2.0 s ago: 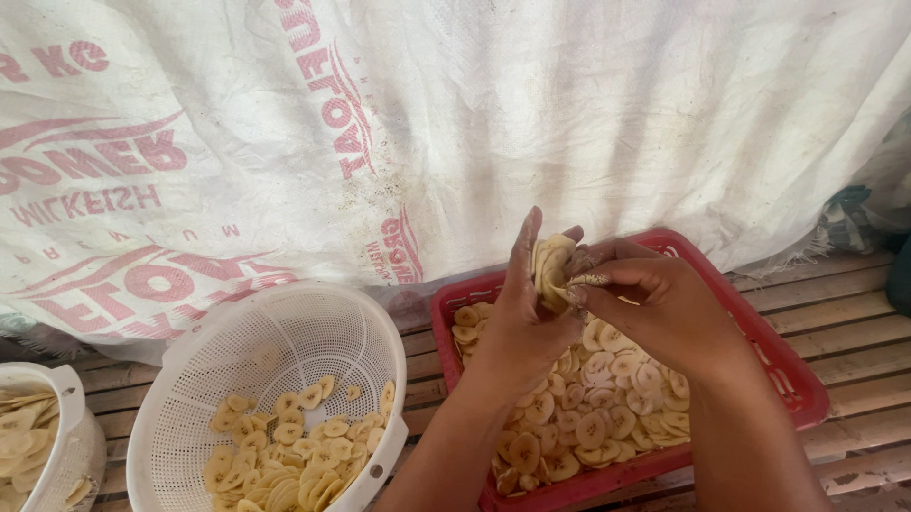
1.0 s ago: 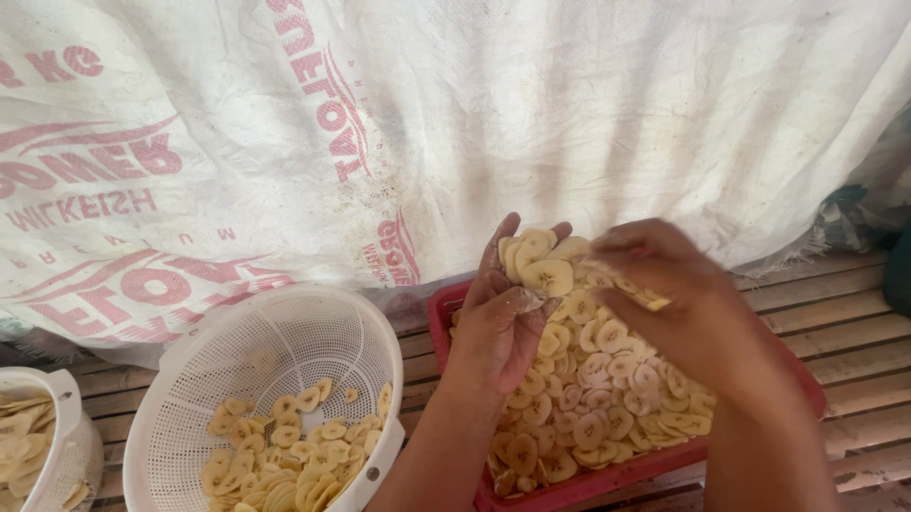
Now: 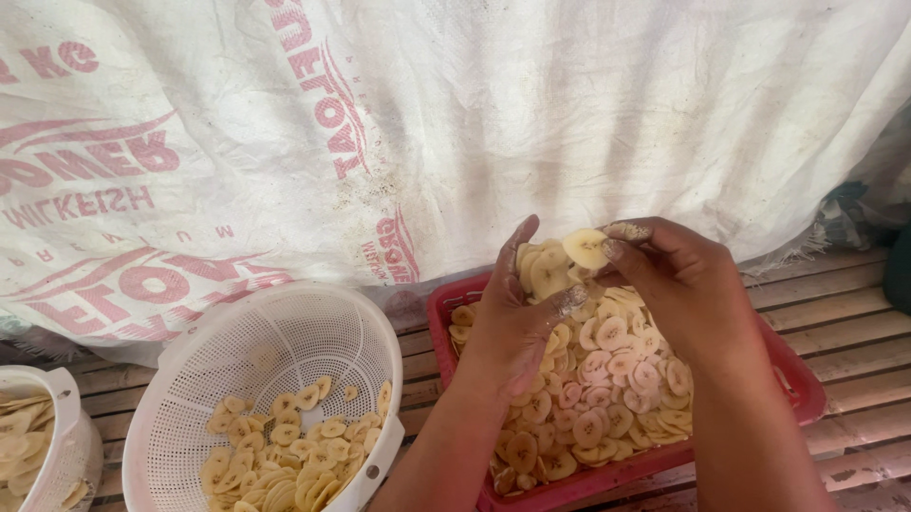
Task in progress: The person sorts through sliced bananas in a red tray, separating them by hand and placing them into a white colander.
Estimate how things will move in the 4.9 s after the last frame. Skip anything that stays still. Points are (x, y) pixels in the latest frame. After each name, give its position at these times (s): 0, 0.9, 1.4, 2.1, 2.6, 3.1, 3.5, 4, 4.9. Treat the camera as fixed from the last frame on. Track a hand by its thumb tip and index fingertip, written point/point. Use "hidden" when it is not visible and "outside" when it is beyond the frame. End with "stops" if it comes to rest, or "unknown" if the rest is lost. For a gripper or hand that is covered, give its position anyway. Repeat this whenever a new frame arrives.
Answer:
clump of banana slices: (548, 270) (527, 266) (517, 262) (537, 279) (511, 293) (484, 289) (471, 291) (507, 307) (506, 295)
left hand: (573, 296)/(537, 227) (553, 280)/(509, 220) (546, 276)/(500, 214) (531, 289)/(528, 235) (492, 288)/(513, 263) (464, 288)/(483, 252) (446, 297)/(470, 250) (487, 308)/(509, 271) (488, 299)/(499, 256)
right hand: (614, 249)/(601, 237) (589, 268)/(581, 245) (654, 229)/(659, 216) (622, 270)/(616, 258) (579, 286)/(580, 264) (524, 318)/(536, 266) (509, 317)/(511, 290) (534, 304)/(528, 269) (538, 317)/(542, 306)

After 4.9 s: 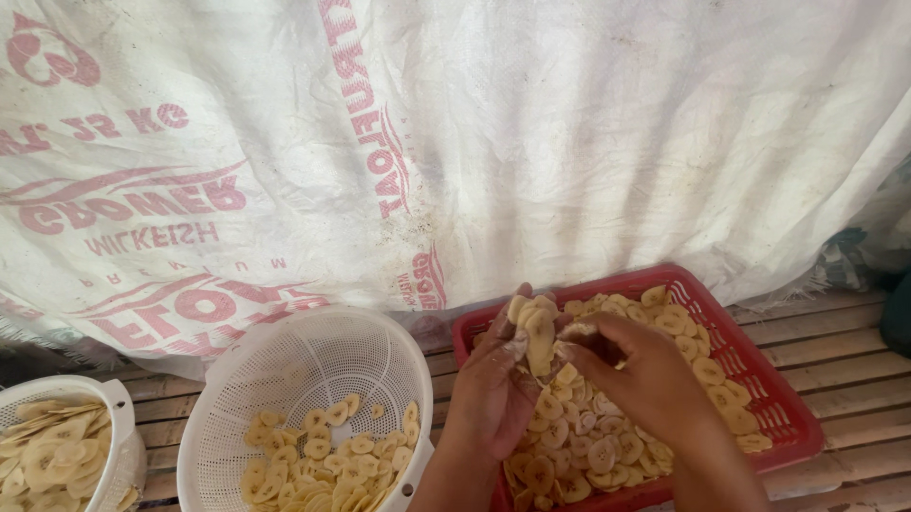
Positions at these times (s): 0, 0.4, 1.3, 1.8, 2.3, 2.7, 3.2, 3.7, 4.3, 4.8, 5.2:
clump of banana slices: (535, 330) (544, 326) (536, 319) (522, 319) (545, 319) (540, 321) (526, 327) (544, 335) (576, 346) (540, 338) (541, 339)
left hand: (521, 334)/(528, 293) (557, 353)/(549, 295) (524, 335)/(530, 302) (515, 329)/(522, 296) (557, 351)/(545, 304) (544, 339)/(543, 305) (515, 325)/(527, 303) (555, 341)/(553, 320) (589, 386)/(565, 311) (536, 334)/(533, 308) (523, 331)/(539, 325)
right hand: (564, 352)/(566, 340) (566, 334)/(562, 322) (544, 353)/(555, 324) (592, 333)/(586, 312) (547, 341)/(560, 323) (554, 341)/(561, 317) (636, 324)/(633, 307) (592, 337)/(588, 316) (605, 348)/(610, 319) (659, 313)/(654, 306) (551, 348)/(558, 312)

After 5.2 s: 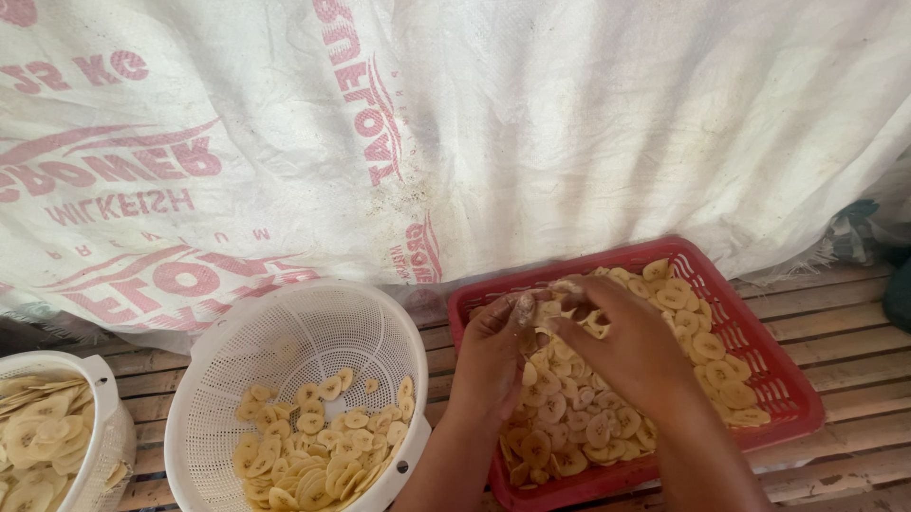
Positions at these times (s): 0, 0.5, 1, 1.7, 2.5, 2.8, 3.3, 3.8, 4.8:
clump of banana slices: (542, 313) (535, 319) (548, 312) (566, 305) hidden hidden hidden hidden hidden
handful of banana slices: hidden hidden hidden hidden hidden hidden (317, 471) (303, 466) (499, 315)
left hand: (522, 305)/(539, 298) (515, 324)/(516, 259) (540, 325)/(504, 256) (551, 317)/(553, 305) (504, 373)/(535, 325) (346, 423)/(352, 398) (320, 507)/(325, 443) (292, 475)/(309, 452) (462, 295)/(493, 290)
right hand: (553, 322)/(561, 284) (645, 296)/(650, 276) (560, 327)/(550, 305) (626, 292)/(622, 281) (672, 300)/(673, 285) (701, 279)/(706, 270) (702, 281)/(704, 270) (686, 290)/(682, 278) (553, 327)/(540, 296)

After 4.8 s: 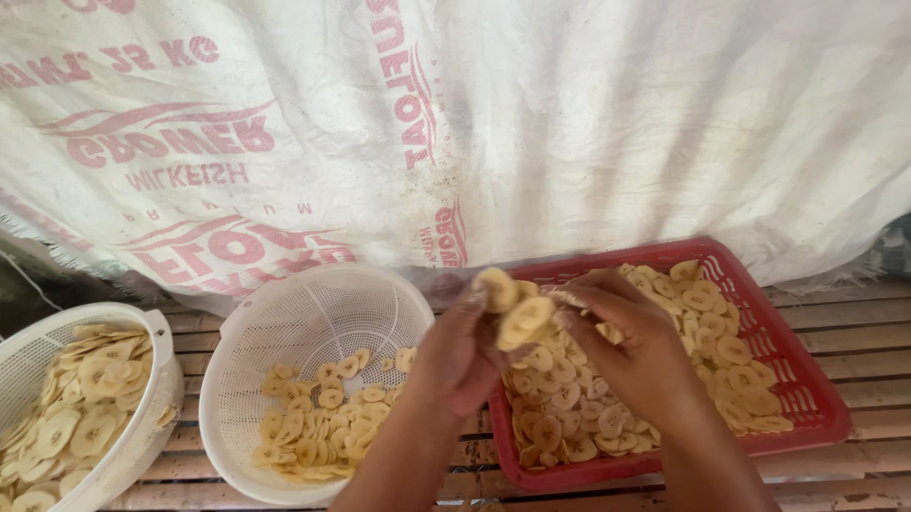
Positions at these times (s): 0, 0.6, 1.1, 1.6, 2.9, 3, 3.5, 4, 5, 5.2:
handful of banana slices: (512, 307) (567, 286) (564, 314) (576, 341) (549, 314) (551, 315) (574, 333) (485, 286) (529, 284) (531, 284)
left hand: (478, 285)/(509, 283) (561, 296)/(583, 284) (546, 299)/(563, 292) (553, 314)/(574, 312) (530, 321)/(541, 278) (536, 324)/(547, 281) (569, 321)/(569, 307) (458, 281)/(472, 264) (516, 309)/(507, 254) (515, 311)/(508, 255)
right hand: (562, 321)/(552, 290) (588, 305)/(582, 266) (667, 278)/(664, 252) (602, 321)/(603, 288) (581, 343)/(558, 311) (586, 333)/(566, 307) (597, 318)/(600, 283) (713, 270)/(728, 254) (560, 308)/(557, 290) (620, 275)/(616, 264)

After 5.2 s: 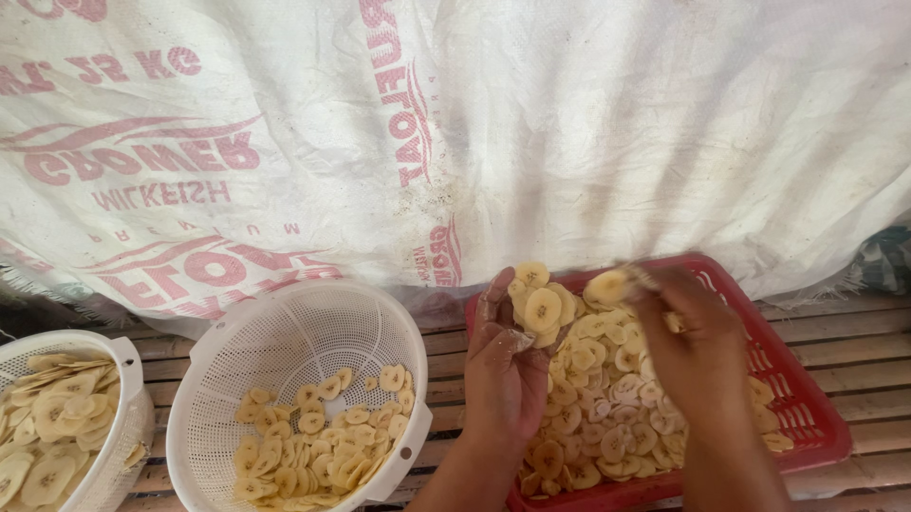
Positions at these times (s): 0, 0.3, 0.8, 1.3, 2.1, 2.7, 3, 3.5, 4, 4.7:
handful of banana slices: (539, 303) (546, 302) (555, 301) (558, 308) (563, 311) (558, 307) (587, 326) (579, 331) (479, 284) (545, 308)
left hand: (524, 331)/(514, 273) (534, 336)/(520, 271) (564, 336)/(540, 278) (563, 335)/(543, 286) (562, 327)/(546, 289) (556, 319)/(544, 285) (587, 341)/(579, 297) (576, 349)/(571, 294) (442, 283)/(453, 252) (526, 308)/(532, 263)
right hand: (630, 293)/(624, 281) (666, 289)/(659, 265) (566, 334)/(571, 302) (594, 316)/(589, 287) (586, 312)/(582, 283) (658, 288)/(665, 275) (609, 311)/(608, 288) (624, 307)/(630, 290) (513, 429)/(503, 419) (562, 344)/(560, 313)

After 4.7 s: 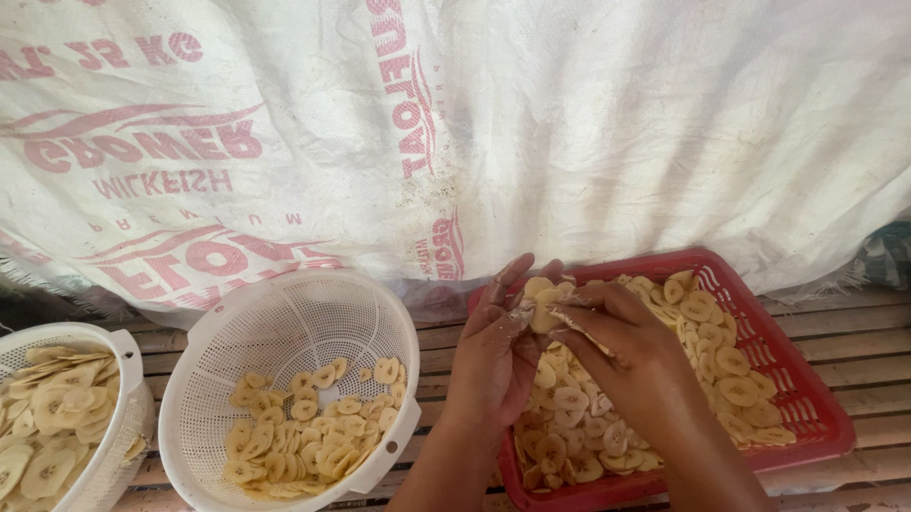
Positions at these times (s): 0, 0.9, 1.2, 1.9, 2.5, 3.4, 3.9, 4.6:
handful of banana slices: (542, 303) (556, 316) (550, 309) (554, 310) (545, 301) (560, 318) (558, 308) (579, 339)
left hand: (524, 303)/(530, 258) (532, 304)/(541, 264) (516, 298)/(528, 260) (532, 306)/(529, 266) (546, 317)/(519, 261) (558, 320)/(536, 268) (551, 320)/(530, 263) (554, 317)/(556, 279)
right hand: (560, 339)/(558, 308) (575, 328)/(567, 305) (637, 282)/(634, 275) (634, 281)/(626, 259) (582, 316)/(578, 295) (589, 331)/(590, 295) (593, 324)/(589, 303) (583, 325)/(587, 294)

